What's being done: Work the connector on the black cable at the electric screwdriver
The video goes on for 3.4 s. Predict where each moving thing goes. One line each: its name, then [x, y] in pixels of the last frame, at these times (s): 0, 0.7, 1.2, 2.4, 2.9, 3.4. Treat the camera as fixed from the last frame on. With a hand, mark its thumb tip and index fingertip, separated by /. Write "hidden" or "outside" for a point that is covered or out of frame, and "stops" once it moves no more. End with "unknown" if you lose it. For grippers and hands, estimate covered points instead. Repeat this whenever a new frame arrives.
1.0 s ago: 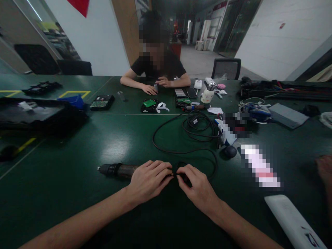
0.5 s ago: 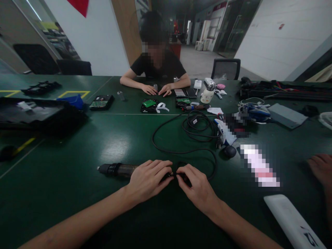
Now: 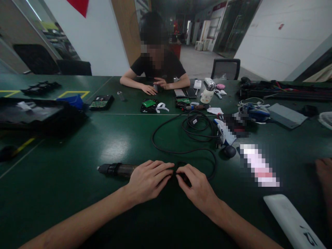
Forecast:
black electric screwdriver: [131, 171] [131, 170] [131, 171] [131, 171] [127, 168] [66, 153]
black cable with connector: [181, 175] [181, 175] [181, 175] [181, 176] [179, 171] [117, 138]
left hand: [169, 177]/[173, 172] [170, 177]/[172, 170] [170, 177]/[172, 171] [171, 176]/[170, 170] [163, 171]/[168, 166] [107, 139]/[108, 135]
right hand: [180, 176]/[176, 175] [180, 176]/[176, 175] [180, 176]/[176, 174] [180, 177]/[176, 175] [180, 178]/[177, 170] [186, 175]/[182, 166]

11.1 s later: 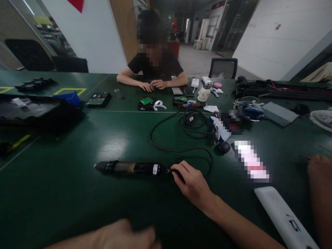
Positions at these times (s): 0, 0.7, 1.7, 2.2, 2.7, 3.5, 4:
left hand: [168, 218]/[173, 205] [166, 175]/[170, 168] stops

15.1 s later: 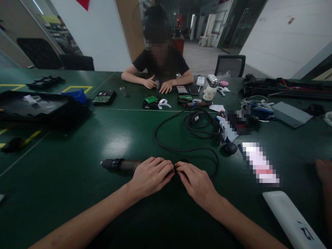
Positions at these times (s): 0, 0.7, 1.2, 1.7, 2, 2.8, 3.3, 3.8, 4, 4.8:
left hand: [172, 174]/[174, 167] [171, 174]/[174, 168] [170, 177]/[179, 168] [171, 175]/[180, 166] [171, 175]/[180, 164] stops

